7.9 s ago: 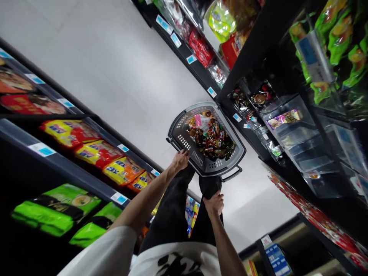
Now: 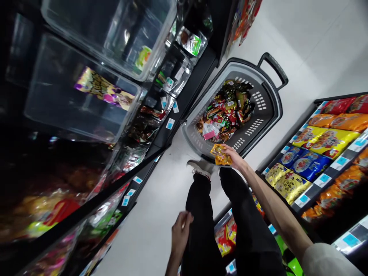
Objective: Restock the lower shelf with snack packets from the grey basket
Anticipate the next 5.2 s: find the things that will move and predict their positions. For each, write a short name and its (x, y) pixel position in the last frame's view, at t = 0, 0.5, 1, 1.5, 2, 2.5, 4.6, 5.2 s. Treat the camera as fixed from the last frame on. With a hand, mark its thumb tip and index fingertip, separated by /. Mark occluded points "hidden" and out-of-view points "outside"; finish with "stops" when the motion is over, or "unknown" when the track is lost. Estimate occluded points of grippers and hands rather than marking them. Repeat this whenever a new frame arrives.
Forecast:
bunch of orange snack packets: (221, 154) (204, 165) (206, 166) (195, 167) (205, 169) (201, 179) (194, 199) hidden
left hand: (194, 203)/(193, 203) (203, 161)/(199, 159) (204, 162)/(198, 159) (193, 162)/(196, 162) (208, 167)/(206, 168) (203, 178)/(201, 178) (195, 193)/(198, 190) unknown
right hand: (222, 151)/(219, 147) (206, 164)/(205, 159) (209, 167)/(211, 163) (215, 168)/(221, 156) (208, 170)/(205, 164) (223, 148)/(222, 146) (208, 146)/(211, 148) unknown

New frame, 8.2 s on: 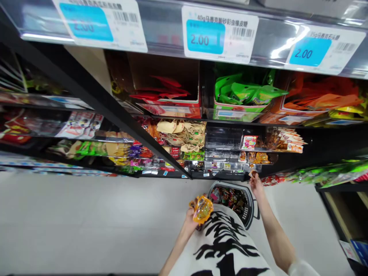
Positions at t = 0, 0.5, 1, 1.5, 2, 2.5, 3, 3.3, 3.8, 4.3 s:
bunch of orange snack packets: (208, 202) (211, 200) (215, 197) (208, 198) (203, 202) (208, 197) (208, 206) (210, 198) (218, 205) (210, 201)
small orange snack packet: hidden hidden hidden (239, 184) (263, 157) hidden hidden hidden hidden hidden
small orange snack packet: hidden hidden hidden hidden hidden hidden (219, 196) (226, 189) (239, 192) (264, 162)

